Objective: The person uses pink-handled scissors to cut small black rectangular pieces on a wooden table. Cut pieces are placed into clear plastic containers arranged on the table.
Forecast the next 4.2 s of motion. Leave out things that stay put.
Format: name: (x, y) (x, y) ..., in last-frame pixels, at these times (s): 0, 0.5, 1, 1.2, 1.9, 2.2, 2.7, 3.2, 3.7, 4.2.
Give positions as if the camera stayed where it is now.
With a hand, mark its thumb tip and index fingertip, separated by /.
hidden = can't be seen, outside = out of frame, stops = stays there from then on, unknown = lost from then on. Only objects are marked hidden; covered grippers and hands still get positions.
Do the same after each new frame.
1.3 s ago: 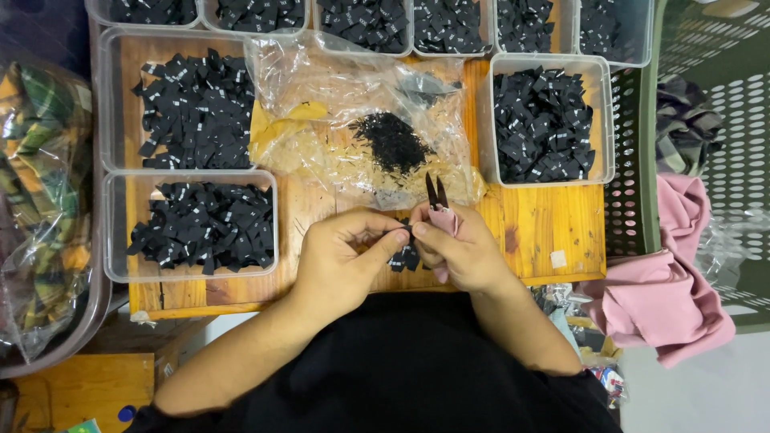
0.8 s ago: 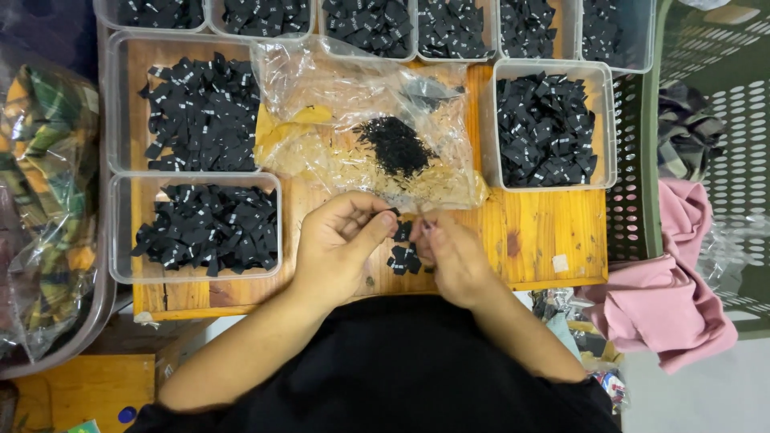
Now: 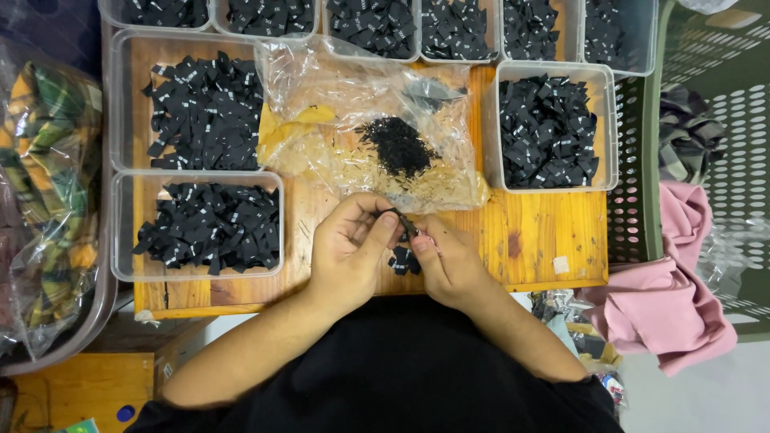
pink-handled scissors: (413, 232) (414, 232) (415, 228) (414, 228) (416, 226) (414, 221) (412, 212) (411, 205) (410, 202) (433, 193)
small black fabric label: (392, 214) (394, 217) (397, 215) (397, 213) (406, 216) (404, 209) (403, 200) (402, 195) (401, 190) (401, 186)
left hand: (390, 216)/(393, 210) (392, 218)/(395, 212) (393, 216)/(396, 210) (391, 216)/(394, 210) (401, 215)/(405, 207) (399, 210)/(400, 203) (397, 204)/(399, 198) (396, 201)/(398, 195) (399, 193)/(402, 189) (398, 195)/(401, 183)
right hand: (419, 232)/(409, 242) (420, 236)/(411, 245) (426, 232)/(413, 248) (424, 230)/(410, 245) (424, 228)/(406, 238) (424, 222)/(408, 234) (425, 213)/(410, 233) (424, 209)/(409, 227) (422, 203)/(410, 226) (448, 192)/(428, 224)

